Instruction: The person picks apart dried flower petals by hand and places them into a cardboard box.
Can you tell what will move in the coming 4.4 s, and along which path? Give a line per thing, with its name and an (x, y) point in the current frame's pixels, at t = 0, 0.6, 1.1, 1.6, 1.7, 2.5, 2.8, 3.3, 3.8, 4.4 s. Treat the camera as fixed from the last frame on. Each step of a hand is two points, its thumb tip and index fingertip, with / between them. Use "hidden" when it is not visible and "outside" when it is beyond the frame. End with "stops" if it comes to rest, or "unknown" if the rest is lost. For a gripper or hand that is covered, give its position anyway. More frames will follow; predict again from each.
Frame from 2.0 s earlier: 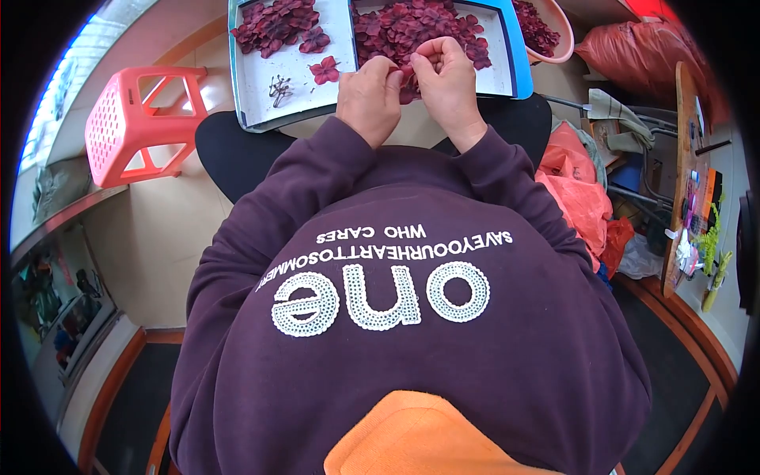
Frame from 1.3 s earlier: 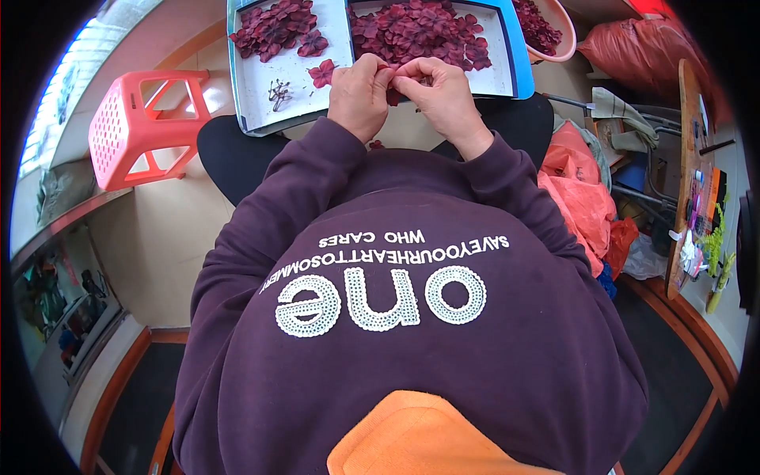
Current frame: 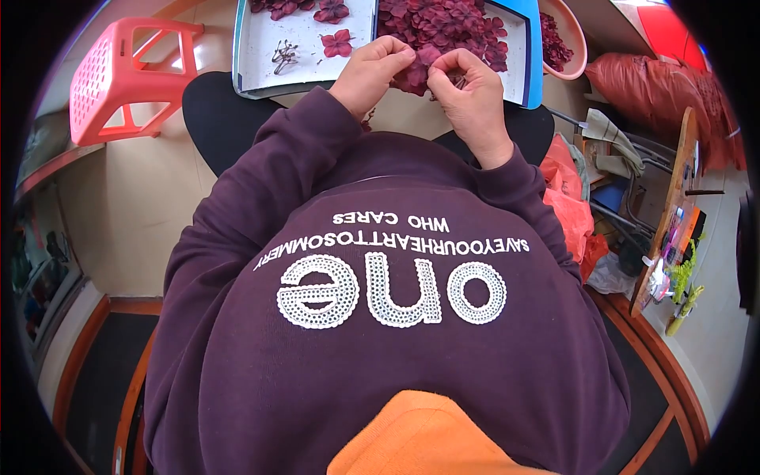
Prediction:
dark red flower sprig: (418, 74) (423, 71) (430, 65) (429, 69) (431, 71) (443, 71) (441, 72) (439, 77) stops
left hand: (412, 55)/(419, 59) (416, 62)/(422, 63) (419, 68)/(427, 62) (418, 72)/(424, 60) (417, 72)/(426, 62) (428, 77)/(439, 67) (425, 79)/(436, 69) (425, 85)/(433, 75) (425, 90)/(432, 78) (425, 90)/(442, 78)
right hand: (435, 76)/(435, 76) (435, 77)/(431, 74) (433, 78)/(430, 71) (434, 77)/(432, 71) (432, 79)/(430, 71) (442, 77)/(446, 66) (439, 79)/(445, 69) (439, 85)/(442, 76) (437, 83)/(439, 75) (443, 77)/(439, 66)

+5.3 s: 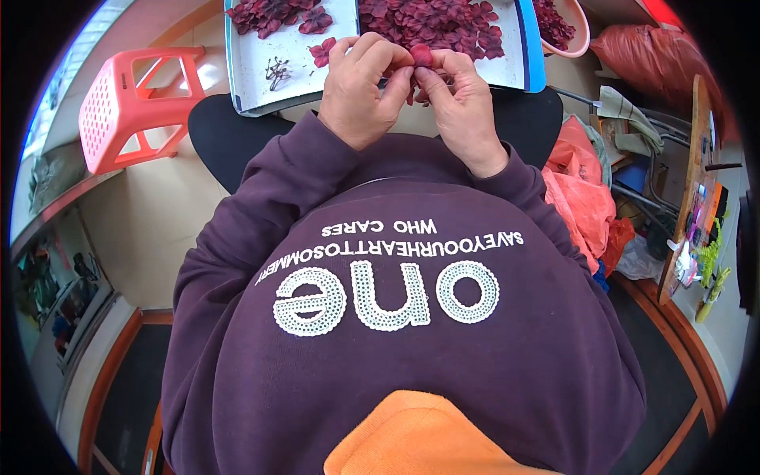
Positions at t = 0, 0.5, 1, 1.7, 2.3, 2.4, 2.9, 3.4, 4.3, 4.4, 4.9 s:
dark red flower sprig: (419, 74) (428, 79) (432, 84) (411, 86) (404, 77) (405, 78) (384, 86) (394, 100) (420, 100) (432, 97) (435, 106)
left hand: (406, 72)/(411, 66) (416, 77)/(422, 70) (418, 85)/(421, 75) (401, 69)/(405, 69) (370, 67)/(373, 61) (383, 86)/(389, 80) (375, 72)/(382, 76) (386, 84)/(390, 89) (397, 69)/(398, 66) (377, 49)/(373, 46) (380, 23)/(375, 22)
right hand: (420, 71)/(413, 58) (430, 69)/(424, 74) (439, 71)/(433, 75) (431, 72)/(417, 72) (435, 69)/(428, 70) (437, 69)/(430, 70) (407, 94)/(402, 82) (406, 97)/(395, 89) (432, 92)/(433, 91) (447, 86)/(448, 87) (440, 96)/(439, 96)

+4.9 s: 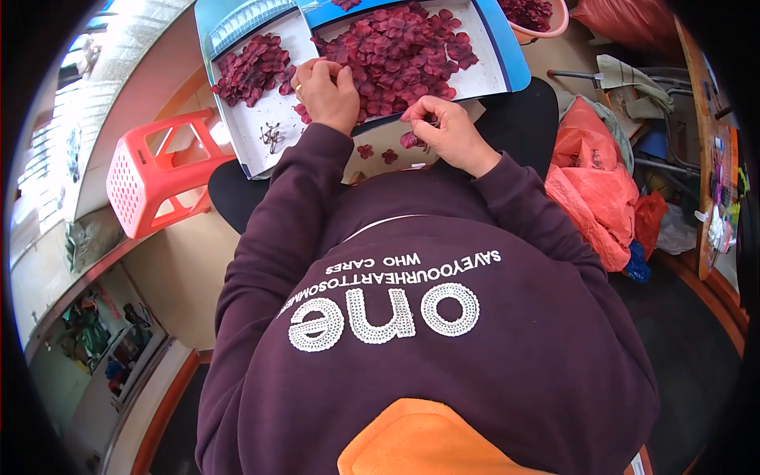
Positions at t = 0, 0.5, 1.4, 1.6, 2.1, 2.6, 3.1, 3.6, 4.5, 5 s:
dark red flower sprig: (414, 138) (398, 130) (389, 150) (389, 144) (390, 139) (407, 136) (400, 143) (396, 136) (401, 140) (406, 149)
dark red petal piece: (323, 64) (377, 99) (375, 109) (378, 111) (382, 114) (392, 113) (396, 113) (390, 107) (393, 111) (397, 113)
left hand: (345, 70)/(340, 70) (364, 101)/(364, 102) (371, 117)/(374, 111) (375, 118)/(378, 117) (379, 120)/(380, 124) (384, 125)/(388, 119) (391, 136)/(395, 127) (384, 136)/(389, 123) (385, 144)/(399, 127) (394, 150)/(407, 137)
right hand: (417, 127)/(415, 127) (402, 113)/(399, 116) (397, 131)/(395, 132) (397, 129)/(394, 131) (400, 126)/(398, 126) (397, 125)/(398, 122) (400, 124)/(399, 120) (398, 122)/(393, 111) (406, 118)/(398, 117) (409, 119)/(406, 127)

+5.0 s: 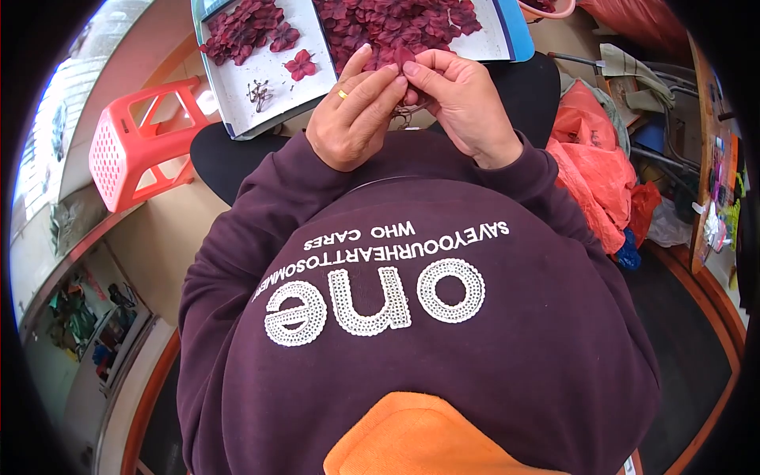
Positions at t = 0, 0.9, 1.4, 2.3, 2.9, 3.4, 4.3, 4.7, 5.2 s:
dark red flower sprig: (405, 97) (398, 96) (392, 91) (397, 91) (393, 92) (389, 92) (388, 96) (383, 94) (382, 92)
dark red petal piece: (398, 59) (391, 57) (390, 56) (393, 58) (387, 58) (384, 59) (381, 70) hidden hidden
left hand: (392, 99)/(408, 84) (383, 93)/(389, 82) (377, 79)/(378, 68) (384, 82)/(384, 69) (379, 84)/(379, 71) (374, 78)/(375, 67) (376, 91)/(378, 84) (369, 93)/(368, 86) (368, 86)/(370, 79)
right hand: (410, 66)/(406, 74) (399, 66)/(391, 74) (395, 68)/(392, 68) (398, 71)/(389, 71) (396, 74)/(384, 70) (393, 75)/(382, 71) (388, 79)/(380, 79) (390, 73)/(375, 65) (390, 77)/(379, 62)

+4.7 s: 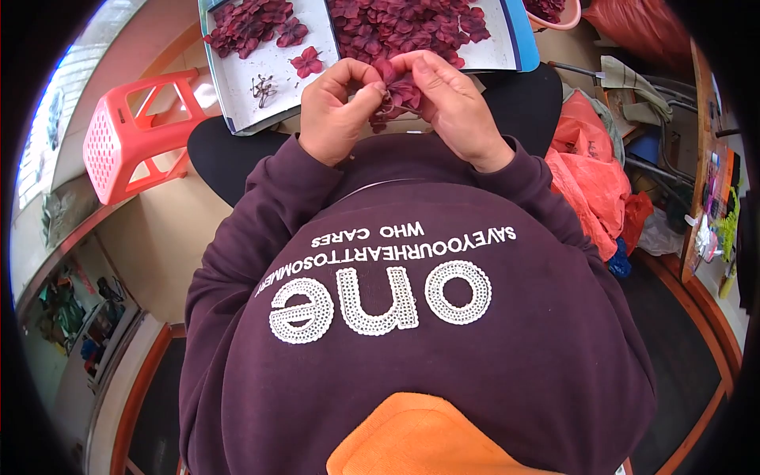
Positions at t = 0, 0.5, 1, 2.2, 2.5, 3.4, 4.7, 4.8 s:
left hand: (381, 96)/(380, 88) (381, 89)/(383, 82) (385, 96)/(388, 90) (378, 99)/(378, 83) (384, 100)/(383, 84) (388, 92)/(390, 80) (392, 93)/(404, 83) (390, 98)/(399, 87)
right hand: (405, 77)/(389, 68) (405, 81)/(395, 65) (406, 92)/(396, 69) (401, 95)/(395, 92) (400, 87)/(396, 86) (410, 83)/(401, 78) (407, 91)/(400, 91) (410, 90)/(399, 87)

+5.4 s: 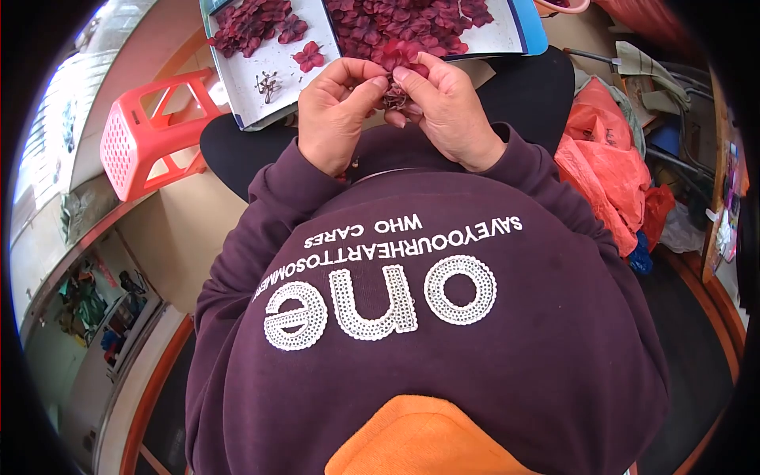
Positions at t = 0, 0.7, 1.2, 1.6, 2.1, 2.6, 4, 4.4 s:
dark red flower sprig: (397, 85) (396, 88) (391, 87) (384, 91) (378, 89) (419, 82) (388, 38) (355, 36)
left hand: (381, 83)/(383, 74) (385, 85)/(385, 79) (375, 87)/(379, 77) (371, 87)/(374, 80) (359, 92)/(360, 79) (405, 87)/(429, 76) (382, 37)/(384, 37) (345, 42)/(351, 43)
right hand: (400, 73)/(385, 64) (399, 74)/(398, 73) (394, 76)/(384, 74) (385, 81)/(380, 81) (378, 81)/(369, 82) (424, 78)/(419, 83) (405, 46)/(396, 50) (374, 52)/(361, 49)

